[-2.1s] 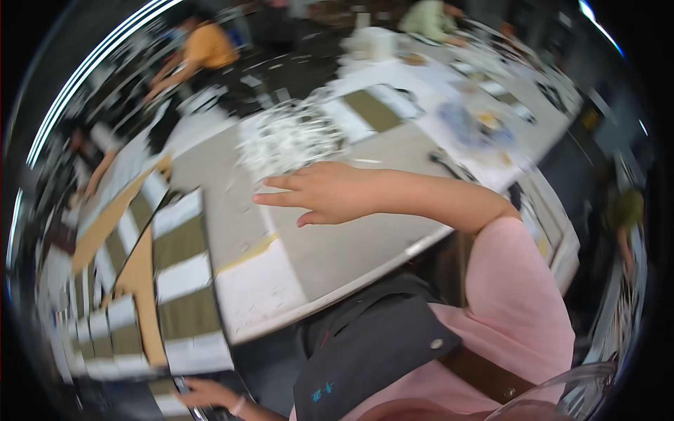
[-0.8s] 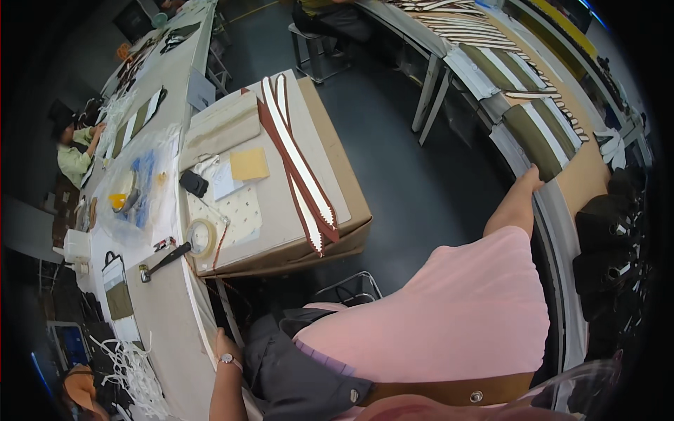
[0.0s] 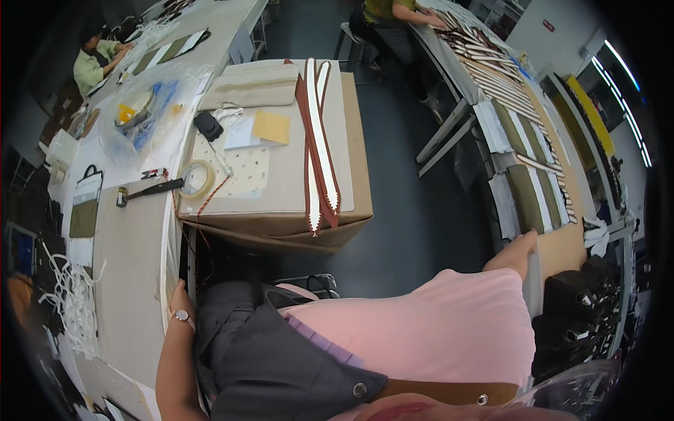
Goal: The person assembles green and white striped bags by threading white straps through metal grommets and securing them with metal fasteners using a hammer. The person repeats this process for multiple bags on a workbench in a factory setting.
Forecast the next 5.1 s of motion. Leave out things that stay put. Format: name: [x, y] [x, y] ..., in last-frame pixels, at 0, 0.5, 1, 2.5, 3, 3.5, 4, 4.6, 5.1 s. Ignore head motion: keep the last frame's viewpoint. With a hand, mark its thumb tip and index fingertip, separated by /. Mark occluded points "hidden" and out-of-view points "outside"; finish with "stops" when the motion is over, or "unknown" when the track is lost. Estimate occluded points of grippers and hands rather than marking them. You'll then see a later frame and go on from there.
green and white striped bag panel: [537, 198] [534, 193] outside [153, 346] stops
long white strap: hidden hidden hidden hidden hidden [66, 262] [89, 299] [88, 253] [92, 287]
long white strap: hidden hidden hidden hidden hidden [74, 272] [112, 320] [139, 390] hidden
left hand: [172, 280]/[190, 282] [174, 281]/[194, 278] [219, 289]/[214, 292] outside [98, 377]/[92, 370] [113, 341]/[105, 330] [100, 319]/[96, 305] [103, 382]/[105, 379] [83, 352]/[86, 355]
right hand: [527, 228]/[524, 246] [540, 202]/[537, 204] unknown

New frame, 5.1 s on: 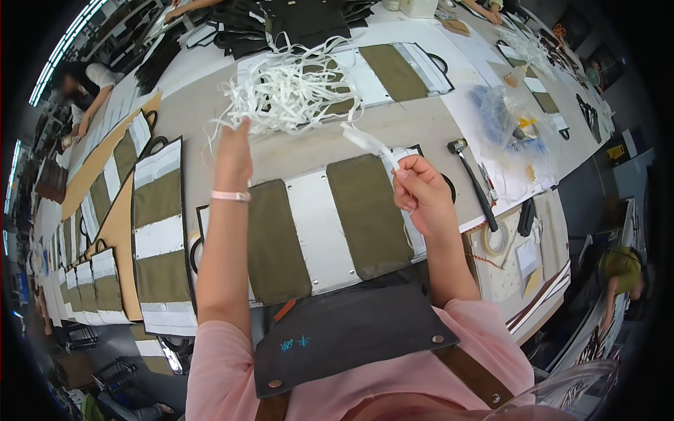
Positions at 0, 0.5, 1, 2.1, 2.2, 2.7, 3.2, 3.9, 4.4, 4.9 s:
long white strap: [385, 154] [333, 227] [339, 217] [343, 188] [341, 203] [320, 213] [324, 206] [321, 204] [317, 180] [320, 190]
left hand: [247, 116]/[239, 114] [308, 219]/[315, 189] [246, 242]/[250, 233] [291, 210]/[294, 212] [268, 216]/[267, 220] [230, 231]/[238, 233] [213, 231]/[221, 231] [200, 232]/[203, 231] [208, 214]/[213, 206] [227, 214]/[225, 212]
right hand: [402, 171]/[398, 173] [370, 225]/[364, 227] [425, 199]/[423, 200] [449, 181]/[443, 188] [454, 177]/[451, 185] [442, 179]/[444, 184] [446, 173]/[441, 172] [431, 175]/[427, 171] [429, 156]/[426, 155] [414, 168]/[415, 163]

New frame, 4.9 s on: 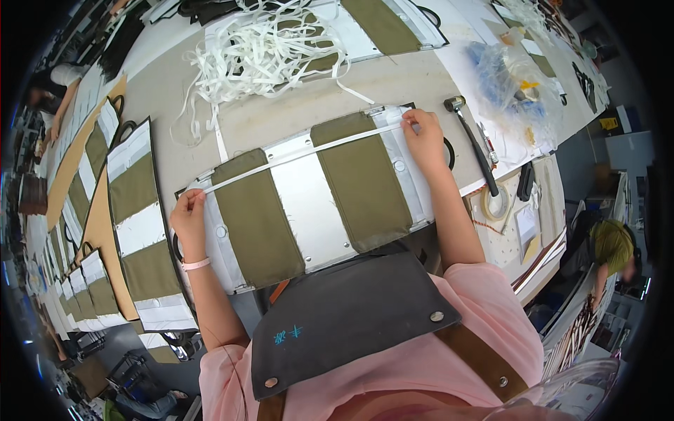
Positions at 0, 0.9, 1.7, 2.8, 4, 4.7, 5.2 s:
long white strap: [300, 155] [307, 164] [293, 173] [291, 162] [291, 164] stops
left hand: [201, 193]/[199, 192] [215, 202]/[215, 199] [222, 212]/[214, 200] [241, 223]/[215, 198] [252, 218]/[225, 190] [251, 219]/[230, 189] [248, 217]/[223, 190]
right hand: [404, 123]/[405, 118] [421, 129]/[419, 126] [236, 192]/[240, 191] [226, 186]/[235, 184] [262, 188]/[244, 182] [268, 184]/[253, 177] [264, 187]/[250, 180]

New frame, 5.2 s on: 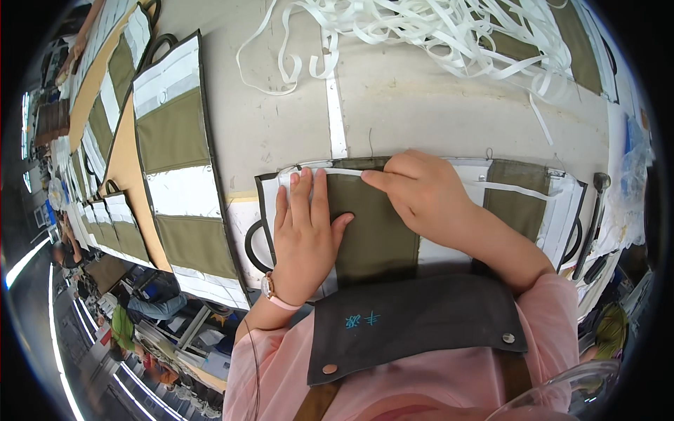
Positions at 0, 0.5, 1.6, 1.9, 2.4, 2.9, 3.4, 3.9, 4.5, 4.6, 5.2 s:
long white strap: [440, 179] [441, 173] [441, 168] [441, 171] [442, 169] [443, 168] [445, 167] [447, 166] [457, 166] stops
left hand: [346, 213]/[319, 171] [347, 213]/[335, 171] [358, 209]/[332, 167] [354, 208]/[332, 168] [351, 204]/[349, 170] [360, 208]/[349, 167] [406, 219]/[390, 166] [431, 213]/[432, 161] [432, 211]/[435, 161] [433, 210]/[435, 160] [467, 217]/[480, 160]
right hand: [388, 194]/[371, 179] [390, 185]/[371, 169] [444, 178]/[422, 165] [445, 182]/[424, 170] [439, 178]/[427, 167] [435, 179]/[424, 165] [469, 168]/[483, 173] [464, 162]/[478, 169] [500, 165]/[512, 173] [501, 165]/[510, 173] [533, 176]/[540, 182]

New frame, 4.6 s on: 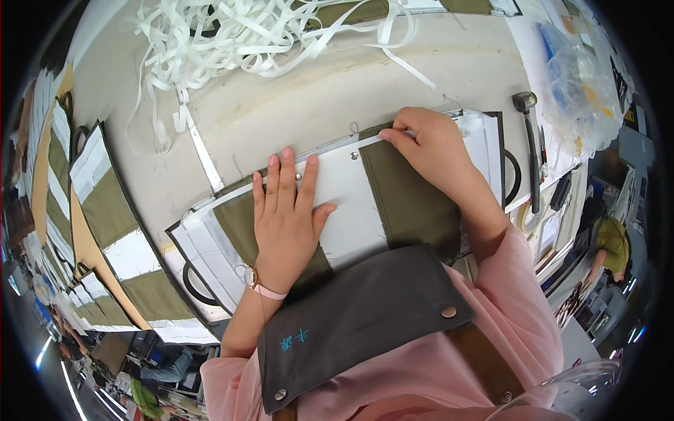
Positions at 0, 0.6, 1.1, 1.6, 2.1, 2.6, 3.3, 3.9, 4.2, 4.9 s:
long white strap: [337, 152] [332, 152] [330, 154] [327, 155] [319, 159] [319, 158] [317, 157] [321, 157] [340, 147] [308, 169]
left hand: [330, 203]/[311, 157] [373, 197]/[359, 137] [378, 197]/[359, 139] [373, 184]/[367, 136] [403, 181]/[402, 128] [421, 170]/[429, 122] [427, 166]/[432, 122] [430, 167]/[435, 122] [431, 172]/[432, 123] [241, 238]/[210, 212]
right hand: [385, 133]/[402, 136] [429, 128]/[442, 131] [430, 126]/[441, 129] [424, 123]/[440, 126] [455, 124]/[464, 124] [454, 116]/[464, 117] [464, 116]/[471, 119] [452, 143]/[459, 121] [447, 145]/[449, 115] [231, 199]/[221, 189]

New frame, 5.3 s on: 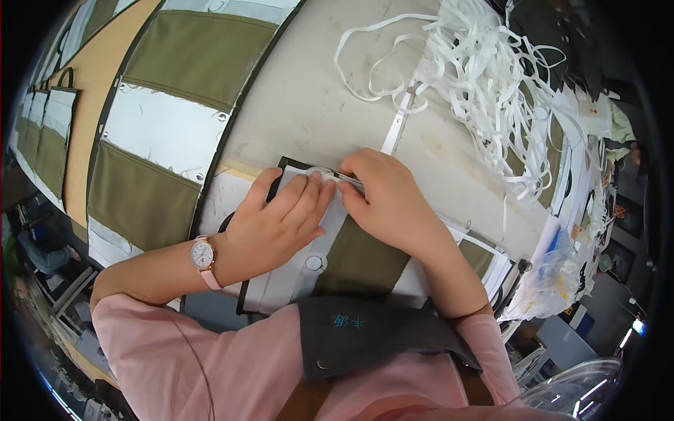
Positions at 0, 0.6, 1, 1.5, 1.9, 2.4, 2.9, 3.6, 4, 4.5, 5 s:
long white strap: [450, 232] [437, 224] [438, 225] [437, 226] [437, 227] [438, 226] [437, 227] [437, 228] [449, 230] [443, 227] [446, 225]
left hand: [311, 228]/[327, 184] [315, 226]/[324, 183] [306, 217]/[306, 188] [298, 218]/[301, 198] [300, 215]/[302, 194] [284, 187]/[301, 165] [297, 221]/[313, 182] [297, 223]/[322, 182] [296, 222]/[315, 181] [293, 214]/[308, 172] [307, 229]/[329, 189]
right hand: [348, 186]/[350, 180] [340, 181]/[337, 173] [328, 187]/[321, 171] [324, 184]/[317, 170] [326, 178]/[320, 165] [335, 194]/[320, 172] [345, 185]/[347, 169] [345, 198]/[334, 180] [334, 206]/[329, 185] [327, 200]/[320, 176] [366, 193]/[365, 181]

